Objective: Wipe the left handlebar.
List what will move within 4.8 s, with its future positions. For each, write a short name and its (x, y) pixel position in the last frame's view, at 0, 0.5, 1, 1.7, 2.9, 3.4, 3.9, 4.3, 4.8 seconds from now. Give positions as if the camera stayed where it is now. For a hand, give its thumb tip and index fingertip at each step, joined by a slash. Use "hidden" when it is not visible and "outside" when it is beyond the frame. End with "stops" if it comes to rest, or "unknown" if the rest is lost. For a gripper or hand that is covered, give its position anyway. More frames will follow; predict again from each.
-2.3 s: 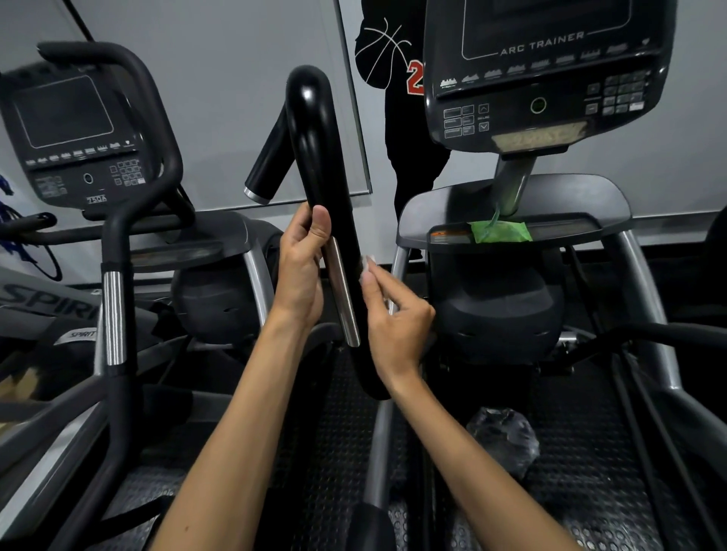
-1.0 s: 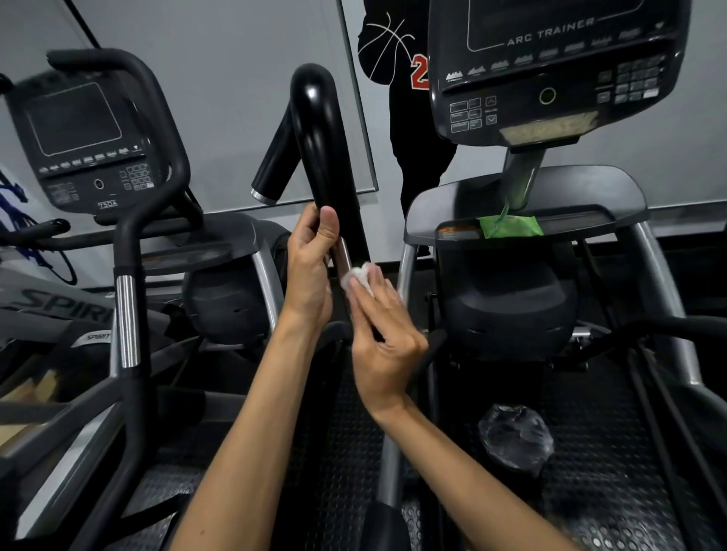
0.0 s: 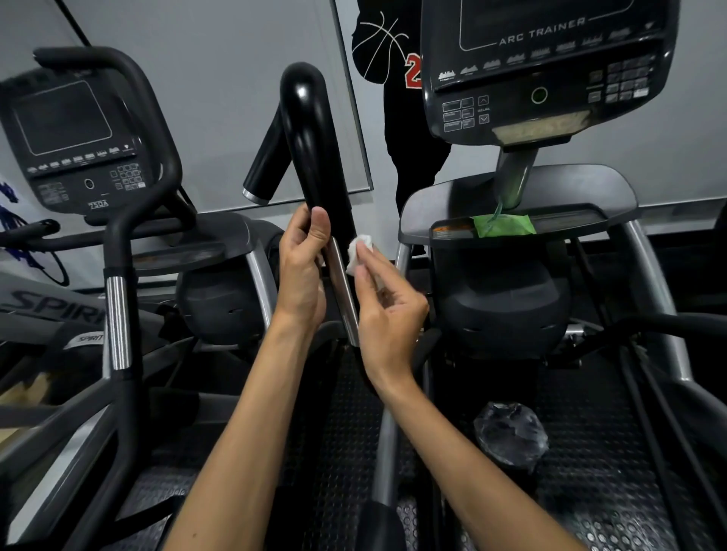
white crumpled wipe: (359, 252) (373, 293) (370, 261) (361, 263) (355, 290) (365, 282) (356, 274) (359, 284) (367, 305)
left hand: (329, 197)/(337, 221) (328, 203)/(335, 227) (329, 203)/(336, 228) (326, 208)/(338, 227) (330, 262)/(354, 271) (330, 265)/(351, 276) (329, 267)/(353, 273) (327, 265)/(350, 277) (330, 263)/(348, 279)
right hand: (363, 269)/(366, 244) (367, 272)/(343, 279) (371, 259)/(353, 243) (364, 279)/(370, 253) (358, 309)/(363, 284) (369, 296)/(375, 276) (360, 291)/(367, 269) (360, 303)/(366, 283) (369, 314)/(376, 300)

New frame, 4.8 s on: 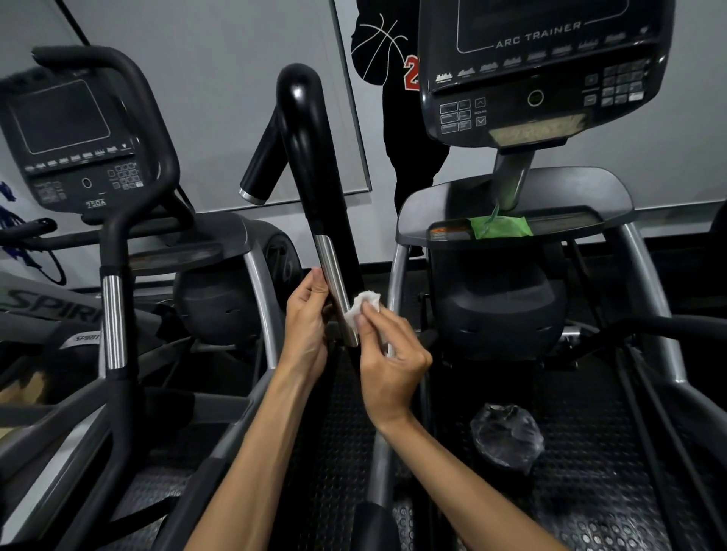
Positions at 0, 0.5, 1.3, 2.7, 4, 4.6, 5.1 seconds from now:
white crumpled wipe: (362, 306) (354, 266) (373, 295) (360, 251) (361, 255) (367, 286) (330, 305)
left hand: (325, 263)/(343, 280) (326, 267)/(351, 269) (324, 267)/(347, 271) (311, 267)/(327, 267) (298, 273)/(328, 280) (293, 259)/(329, 263) (302, 263)/(339, 271)
right hand: (365, 315)/(371, 300) (356, 277)/(361, 257) (363, 278)/(347, 276) (345, 225)/(318, 230) (347, 228)/(311, 239) (354, 258)/(326, 269) (353, 283)/(327, 296)

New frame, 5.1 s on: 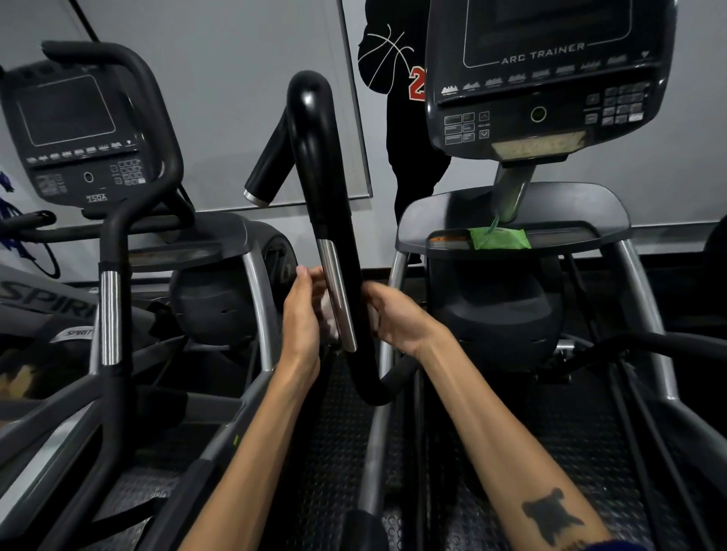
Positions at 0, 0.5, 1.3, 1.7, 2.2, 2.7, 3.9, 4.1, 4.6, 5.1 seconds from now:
white crumpled wipe: (329, 309) (374, 305) (355, 267) (348, 284) (369, 297) (353, 306) (367, 328) (358, 326) (373, 330) (363, 346)
left hand: (303, 266)/(339, 276) (313, 260)/(336, 257) (316, 255)/(351, 258) (314, 255)/(350, 269) (312, 258)/(349, 267) (319, 261)/(351, 286) (331, 302)/(338, 297) stops
right hand: (354, 288)/(327, 300) (362, 274)/(344, 285) (361, 273)/(365, 251) (358, 294)/(362, 273) (376, 302)/(375, 285) (364, 316)/(361, 301) (368, 332)/(374, 317) (363, 338)/(366, 321) (379, 339)/(380, 325) (369, 355)/(369, 346)

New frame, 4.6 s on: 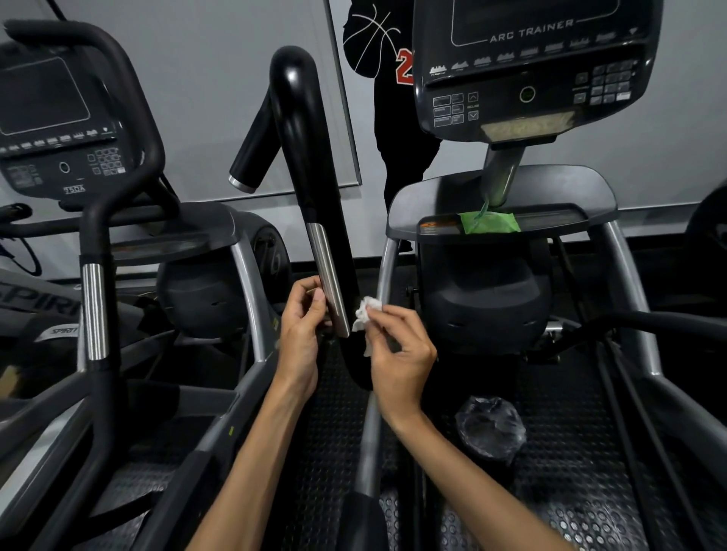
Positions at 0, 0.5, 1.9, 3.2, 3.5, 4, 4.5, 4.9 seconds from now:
white crumpled wipe: (366, 315) (356, 331) (324, 316) (337, 317) (320, 286) (323, 294) (331, 324) (335, 330)
left hand: (322, 288)/(330, 283) (324, 289)/(331, 285) (320, 308)/(338, 290) (340, 321)/(332, 310) (315, 286)/(307, 266) (316, 280)/(321, 259) (327, 305)/(355, 303) (329, 315)/(347, 302)
right hand: (372, 324)/(373, 309) (362, 340)/(362, 331) (353, 301)/(331, 289) (367, 307)/(356, 297) (363, 308)/(352, 297) (371, 304)/(361, 297) (375, 303)/(369, 297) (370, 307)/(361, 299)

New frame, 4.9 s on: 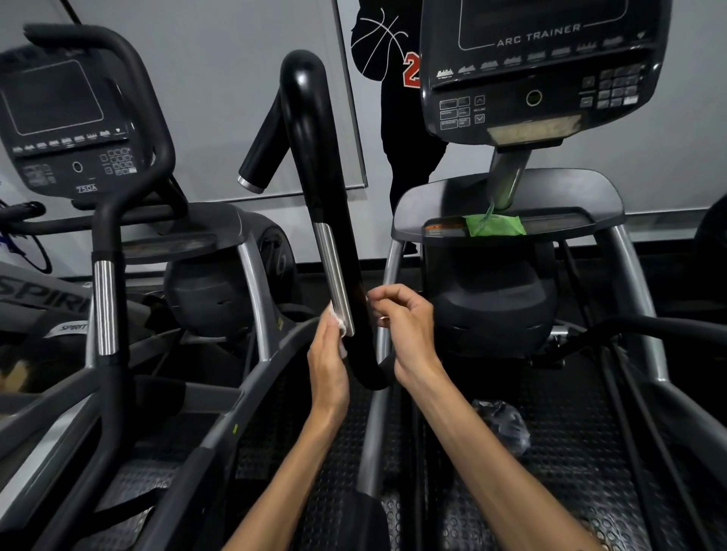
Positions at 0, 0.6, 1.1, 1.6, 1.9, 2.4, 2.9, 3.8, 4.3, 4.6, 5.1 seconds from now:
white crumpled wipe: (340, 329) (337, 339) (341, 339) (345, 343) (341, 330) (350, 352) (338, 330) (344, 323) (362, 319) (337, 325) (342, 306)
left hand: (334, 315)/(352, 302) (337, 318)/(354, 310) (335, 324)/(340, 304) (338, 335)/(331, 308) (337, 334)/(324, 305) (347, 342)/(333, 317) (335, 317)/(332, 298) (335, 313)/(352, 299) (337, 307)/(366, 302) (333, 310)/(333, 290) (353, 327)/(355, 307)
right hand: (375, 307)/(366, 298) (370, 308)/(361, 299) (373, 311)/(368, 300) (374, 314)/(368, 304) (374, 315)/(368, 304) (375, 315)/(369, 306) (375, 314)/(371, 303) (384, 311)/(389, 293) (386, 311)/(389, 300) (378, 314)/(378, 301) (379, 316)/(379, 304)

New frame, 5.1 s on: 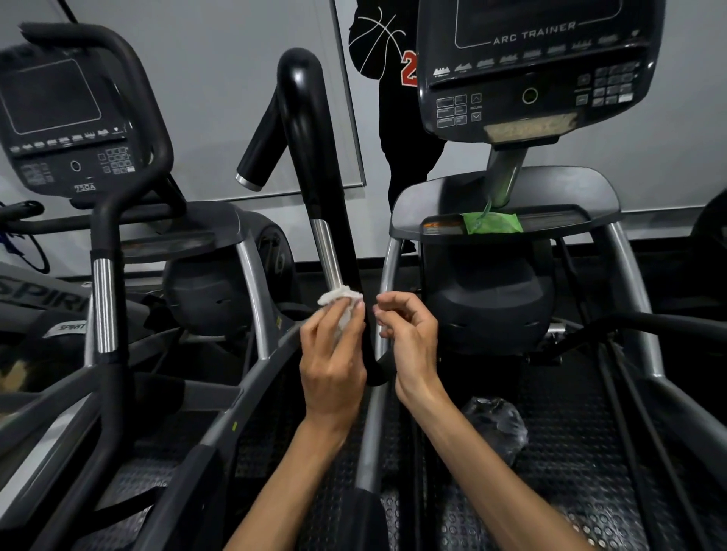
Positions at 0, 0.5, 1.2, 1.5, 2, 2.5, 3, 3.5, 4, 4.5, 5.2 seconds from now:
white crumpled wipe: (340, 302) (361, 333) (365, 333) (366, 328) (373, 312) (361, 333) (369, 328) (364, 332) (377, 335) (371, 323) (374, 326)
left hand: (350, 323)/(353, 303) (365, 320)/(354, 318) (323, 319)/(327, 308) (336, 319)/(331, 291) (335, 331)/(326, 291) (340, 342)/(326, 291) (348, 345)/(328, 290) (345, 342)/(327, 292) (340, 340)/(327, 295) (341, 335)/(326, 293) (322, 314)/(338, 294)
right hand: (377, 313)/(377, 301) (372, 324)/(374, 307) (363, 327)/(366, 314) (364, 320)/(369, 311) (374, 305)/(372, 294) (360, 335)/(361, 325) (365, 318)/(367, 317) (359, 327)/(361, 322) (374, 320)/(374, 315) (368, 313)/(371, 299) (371, 320)/(368, 303)

